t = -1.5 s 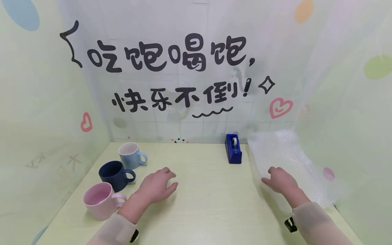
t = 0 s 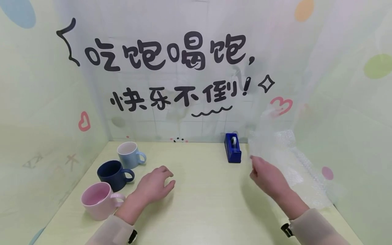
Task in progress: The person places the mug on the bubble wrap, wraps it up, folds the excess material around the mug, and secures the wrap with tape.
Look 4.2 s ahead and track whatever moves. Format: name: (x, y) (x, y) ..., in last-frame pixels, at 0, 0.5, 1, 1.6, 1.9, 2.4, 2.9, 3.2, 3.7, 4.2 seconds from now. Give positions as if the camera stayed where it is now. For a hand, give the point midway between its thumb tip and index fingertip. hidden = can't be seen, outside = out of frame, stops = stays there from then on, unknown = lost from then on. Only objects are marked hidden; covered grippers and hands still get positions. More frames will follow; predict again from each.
pink mug: (99, 201) (99, 201) (99, 201) (99, 201) (99, 201) (99, 201) (99, 201) (99, 201) (106, 199) (116, 185)
bubble wrap sheet: (276, 150) (217, 178) (201, 186) (199, 187) (199, 188) (197, 188) (197, 188) (196, 188) (195, 188) hidden
left hand: (167, 180) (159, 155) (170, 191) (169, 196) (169, 196) (165, 192) (127, 173) (95, 183) (98, 190) (112, 179)
right hand: (248, 171) (212, 207) (214, 217) (218, 189) (214, 189) unknown

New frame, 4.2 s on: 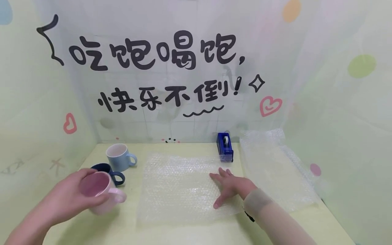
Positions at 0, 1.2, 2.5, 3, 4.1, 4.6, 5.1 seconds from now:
pink mug: (100, 193) (195, 174) (192, 173) stops
left hand: (100, 184) (189, 166) (189, 169) (188, 170) (188, 170) (188, 170) (185, 171)

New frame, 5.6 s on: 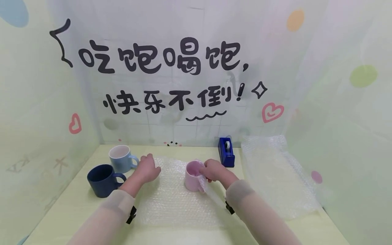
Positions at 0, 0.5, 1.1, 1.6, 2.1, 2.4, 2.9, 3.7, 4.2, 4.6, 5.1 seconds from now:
bubble wrap sheet: (185, 192) (184, 192) (193, 194) (193, 194) (195, 194) (194, 192) (198, 192) (203, 189) (199, 188) (197, 183) (195, 184)
left hand: (150, 160) (154, 162) (189, 166) (183, 172) (185, 175) (184, 177) (184, 179) (184, 181) (187, 180) (185, 170) (185, 167)
right hand: (196, 173) (197, 173) (197, 173) (197, 173) (197, 172) (197, 172) (194, 170) (193, 224) (186, 186) (185, 166) (190, 166)

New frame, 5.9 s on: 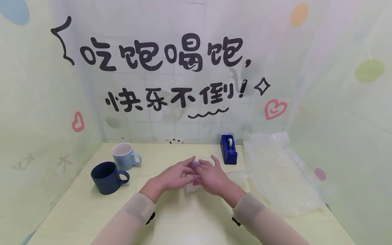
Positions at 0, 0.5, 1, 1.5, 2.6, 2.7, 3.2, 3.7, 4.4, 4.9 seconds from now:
bubble wrap sheet: (196, 184) (202, 181) (205, 180) (204, 179) (198, 179) stops
right hand: (189, 179) (194, 166) (231, 171) (233, 175) (196, 159) (195, 160) (195, 166) (198, 171) (197, 177) (196, 176)

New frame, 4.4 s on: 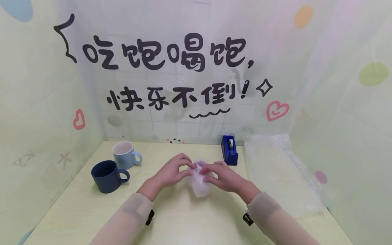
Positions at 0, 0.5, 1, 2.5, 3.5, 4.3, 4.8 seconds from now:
left hand: (189, 171) (192, 176) (193, 174) (196, 176) stops
right hand: (197, 177) (197, 177) (198, 177) (199, 176) (231, 151) (228, 150) (226, 146)

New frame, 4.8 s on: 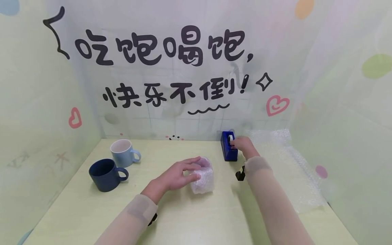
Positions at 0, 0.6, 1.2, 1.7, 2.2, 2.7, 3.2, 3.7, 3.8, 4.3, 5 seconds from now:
strip of clear tape: hidden (232, 147) (233, 155) (230, 177) (232, 180) (231, 153) (231, 154) (230, 158) (227, 158) (212, 156) (202, 156)
right hand: (226, 143) (226, 151) (229, 156) (224, 171) (226, 179) (226, 157) (225, 156) (224, 162) (222, 159) (207, 152) (196, 149)

